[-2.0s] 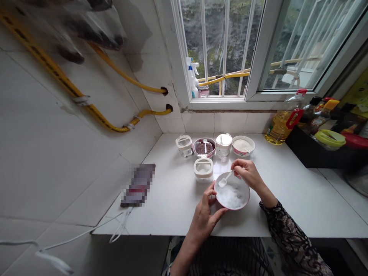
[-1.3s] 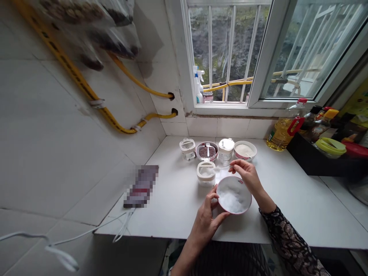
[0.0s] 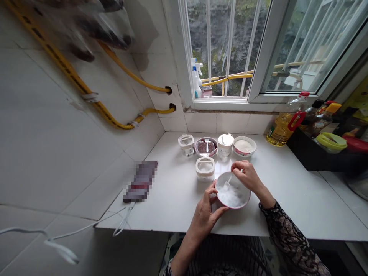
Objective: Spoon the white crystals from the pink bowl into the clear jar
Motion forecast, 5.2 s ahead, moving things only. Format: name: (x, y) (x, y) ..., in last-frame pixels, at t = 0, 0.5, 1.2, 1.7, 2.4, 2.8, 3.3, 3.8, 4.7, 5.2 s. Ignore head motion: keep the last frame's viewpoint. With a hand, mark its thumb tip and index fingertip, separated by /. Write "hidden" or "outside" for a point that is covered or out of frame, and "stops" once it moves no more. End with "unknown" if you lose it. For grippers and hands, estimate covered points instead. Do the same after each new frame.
small white plastic spoon: (229, 180) (229, 176) (226, 168) (227, 179) (222, 164) (213, 165) (227, 180) (225, 180) (225, 168) (216, 163)
right hand: (235, 169)/(233, 174) (236, 166)/(233, 169) (235, 163)/(230, 165) (235, 170)/(232, 174) (231, 160)/(228, 161) (222, 165)/(215, 168) (232, 170)/(229, 175) (231, 172)/(227, 177) (235, 162)/(232, 163) (228, 163)/(223, 165)

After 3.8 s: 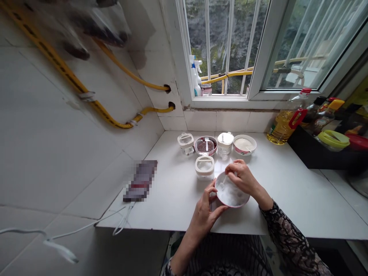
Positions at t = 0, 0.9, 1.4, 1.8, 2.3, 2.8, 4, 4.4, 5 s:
small white plastic spoon: (225, 179) (224, 167) (215, 161) (232, 179) (230, 178) (215, 160) (228, 179) (228, 178) (213, 163)
right hand: (230, 171)/(227, 176) (234, 161)/(232, 162) (228, 161)/(222, 163) (235, 169)/(233, 175) (237, 167)/(234, 170) (225, 160)/(221, 160) (236, 168)/(232, 172) (236, 167)/(233, 170) (224, 162)/(219, 163)

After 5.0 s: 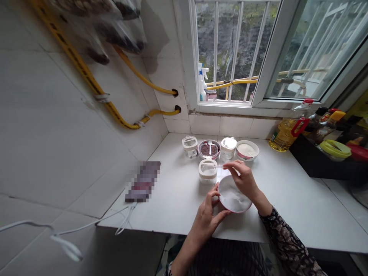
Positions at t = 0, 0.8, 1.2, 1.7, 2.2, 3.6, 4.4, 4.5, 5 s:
small white plastic spoon: (217, 167) (228, 185) (231, 182) (220, 165) (229, 172) (235, 179) (216, 167) (217, 166) (227, 182)
right hand: (228, 166)/(223, 167) (234, 177)/(231, 182) (240, 172)/(236, 175) (230, 165)/(226, 164) (238, 167)/(233, 169) (242, 171)/(240, 172) (226, 168)/(218, 170) (230, 167)/(222, 169) (233, 176)/(229, 181)

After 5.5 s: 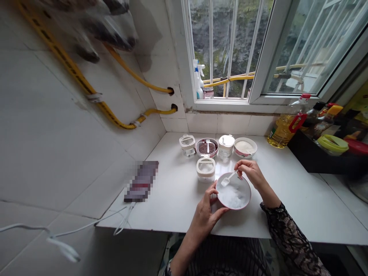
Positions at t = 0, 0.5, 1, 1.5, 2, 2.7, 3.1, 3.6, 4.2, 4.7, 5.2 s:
small white plastic spoon: (229, 178) (217, 161) (226, 173) (231, 186) (233, 186) (231, 183) (228, 174) (214, 166) (225, 183) (229, 181) (226, 183)
right hand: (238, 168)/(235, 170) (228, 162)/(224, 161) (236, 166)/(231, 168) (237, 177)/(233, 183) (239, 174)/(235, 179) (238, 172)/(235, 176) (237, 167)/(235, 168) (224, 167)/(216, 169) (231, 176)/(228, 181) (234, 171)/(232, 177) (233, 174)/(230, 179)

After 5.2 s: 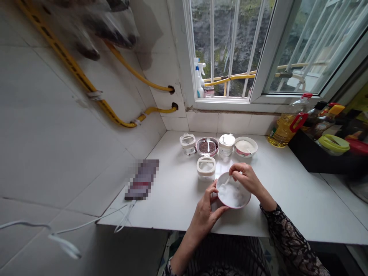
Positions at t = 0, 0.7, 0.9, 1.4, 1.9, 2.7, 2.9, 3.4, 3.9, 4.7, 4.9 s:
small white plastic spoon: (227, 182) (230, 180) (231, 177) (217, 161) (229, 175) (229, 178) (225, 168) (224, 166) (226, 182) (230, 178) (223, 165)
right hand: (233, 173)/(230, 178) (237, 169)/(235, 173) (239, 167)/(236, 170) (226, 160)/(222, 161) (237, 166)/(232, 170) (237, 168)/(234, 170) (235, 163)/(232, 164) (236, 164)/(231, 165) (234, 172)/(230, 177) (238, 168)/(235, 171) (234, 163)/(231, 164)

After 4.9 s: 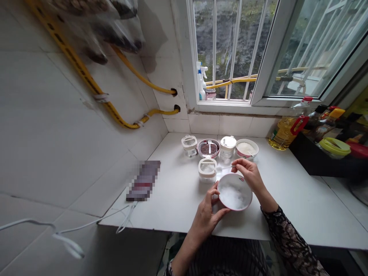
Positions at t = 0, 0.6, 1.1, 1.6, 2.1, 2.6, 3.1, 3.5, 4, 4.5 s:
small white plastic spoon: (225, 167) (230, 174) (230, 182) (232, 181) (231, 180) (218, 165) (226, 185) (232, 180) (222, 165) (229, 170)
right hand: (235, 164)/(232, 166) (239, 168)/(235, 170) (238, 173)/(235, 176) (239, 172)/(236, 176) (238, 170)/(235, 173) (230, 167)/(223, 169) (233, 177)/(230, 184) (240, 171)/(236, 174) (232, 163)/(228, 163) (240, 165)/(235, 167)

